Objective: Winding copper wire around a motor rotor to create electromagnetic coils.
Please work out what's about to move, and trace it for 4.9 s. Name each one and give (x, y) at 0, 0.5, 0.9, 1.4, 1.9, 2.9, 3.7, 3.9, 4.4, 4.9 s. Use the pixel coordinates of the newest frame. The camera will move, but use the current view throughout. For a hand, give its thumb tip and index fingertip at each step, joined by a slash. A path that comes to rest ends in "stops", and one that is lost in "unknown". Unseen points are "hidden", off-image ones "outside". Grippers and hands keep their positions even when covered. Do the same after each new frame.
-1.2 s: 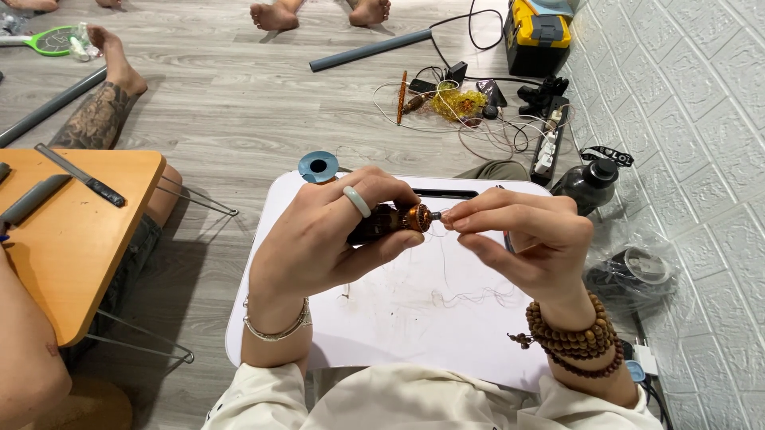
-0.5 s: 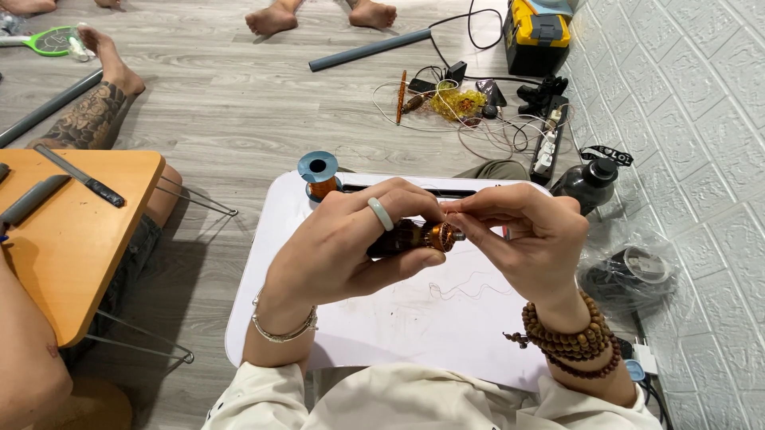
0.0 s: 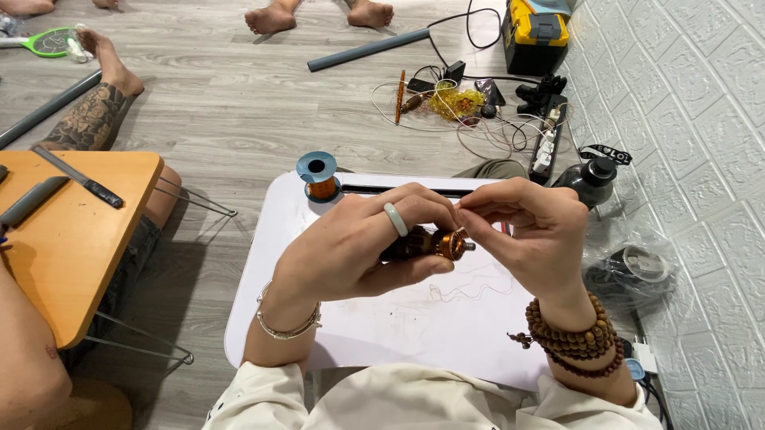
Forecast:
copper-wound motor rotor: (426, 244) (409, 229) (398, 221) (394, 224) (393, 228) (432, 277) (408, 255) (404, 257) stops
thin copper wire strand: (460, 227) (457, 229) (460, 248) (449, 215) (459, 225) (470, 230) (456, 237) (451, 245) (452, 244) (454, 232)
left hand: (447, 272)/(448, 226) (437, 256)/(435, 211) (430, 243)/(424, 200) (427, 249)/(417, 204) (422, 257)/(421, 206) (453, 309)/(459, 263) (429, 292)/(433, 243) (425, 293)/(430, 242) stops
right hand: (458, 217)/(468, 203) (466, 234)/(475, 191) (472, 252)/(469, 244) (451, 225)/(456, 215) (487, 229)/(473, 220) (479, 222)/(480, 234) (475, 240)/(465, 226) (476, 241)/(469, 188) (469, 260)/(487, 202) (473, 244)/(472, 221)

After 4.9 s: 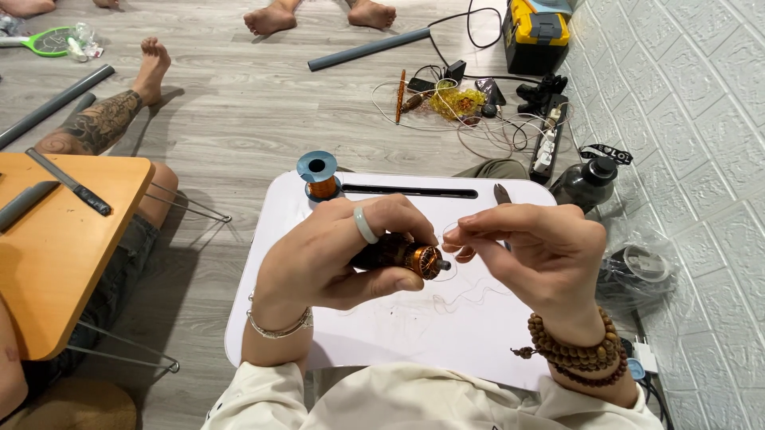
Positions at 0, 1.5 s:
left hand: (421, 291)/(425, 241) (424, 273)/(428, 227)
right hand: (472, 245)/(470, 222) (459, 268)/(457, 249)

